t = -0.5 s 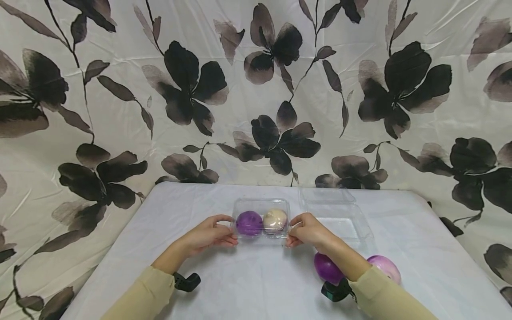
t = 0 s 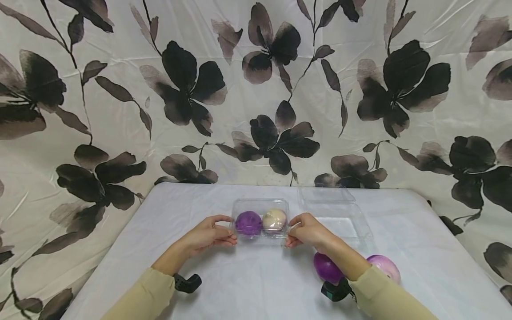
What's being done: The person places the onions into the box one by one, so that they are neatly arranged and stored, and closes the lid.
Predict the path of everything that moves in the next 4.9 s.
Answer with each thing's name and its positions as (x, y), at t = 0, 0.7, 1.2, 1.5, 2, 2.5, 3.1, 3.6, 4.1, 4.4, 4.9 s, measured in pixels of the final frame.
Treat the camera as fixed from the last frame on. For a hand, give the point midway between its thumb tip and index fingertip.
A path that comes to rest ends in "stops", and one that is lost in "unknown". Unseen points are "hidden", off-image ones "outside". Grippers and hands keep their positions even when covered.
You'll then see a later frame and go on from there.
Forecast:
pale pink onion: (385, 271) (385, 271) (385, 271) (385, 271) (385, 271) (385, 271) (385, 271) (382, 276) (383, 276) (383, 274) (381, 251)
left hand: (226, 226) (225, 224) (223, 221) (235, 219) (266, 218) (292, 219) (299, 215) (300, 219) stops
right hand: (281, 228) (288, 223) (313, 221) (336, 220) (369, 235) (374, 254) (372, 263) (372, 264) (374, 266) (373, 261) (372, 240)

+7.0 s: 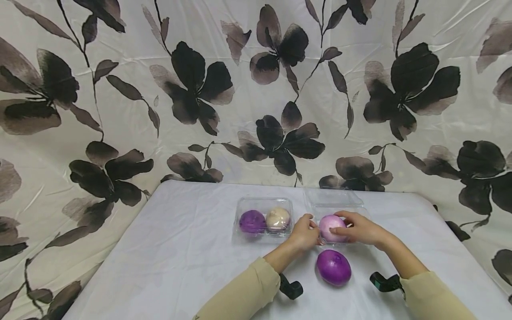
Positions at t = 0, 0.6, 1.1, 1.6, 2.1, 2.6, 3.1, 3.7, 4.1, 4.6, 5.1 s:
large dark purple onion: (334, 268) (334, 268) (334, 268) (334, 268) (334, 268) (333, 269) (337, 267) (361, 239) (368, 225) (362, 224) (359, 229)
right hand: (323, 222) (328, 222) (339, 227) (341, 246) (328, 264) (323, 265) (327, 262) (350, 237) (356, 223) (348, 222) (345, 227)

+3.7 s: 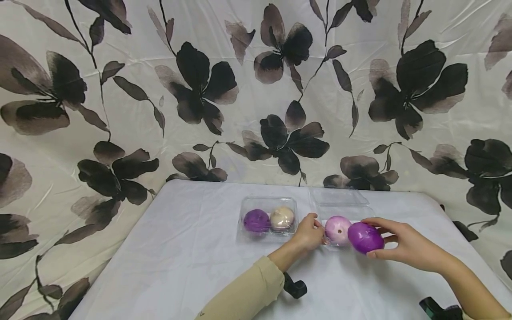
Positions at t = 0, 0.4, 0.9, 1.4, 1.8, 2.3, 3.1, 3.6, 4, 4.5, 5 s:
large dark purple onion: (366, 238) (373, 224) (367, 223) (364, 229) stops
clear plastic clamshell box: (350, 225) (350, 225) (350, 225) (349, 225) (349, 225) (349, 224) (348, 223) (348, 220) (349, 215) (352, 218) (352, 222)
right hand: (354, 236) (361, 223) (353, 221) (349, 226) (348, 226) (358, 206) (360, 200) (360, 197) (361, 199) (364, 204) (367, 206)

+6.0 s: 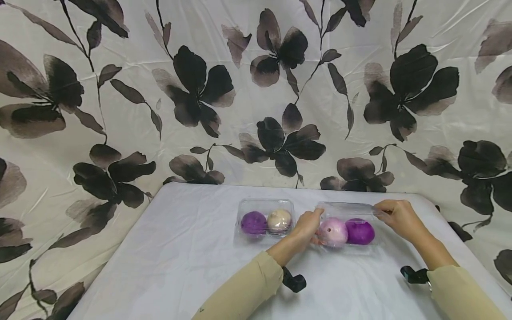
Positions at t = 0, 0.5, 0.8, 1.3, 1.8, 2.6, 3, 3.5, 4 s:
left hand: (313, 211) (308, 218) (309, 218) (308, 218) (308, 217) (311, 227) (314, 234) stops
right hand: (364, 211) (365, 211) (370, 212) (376, 233) (373, 247) stops

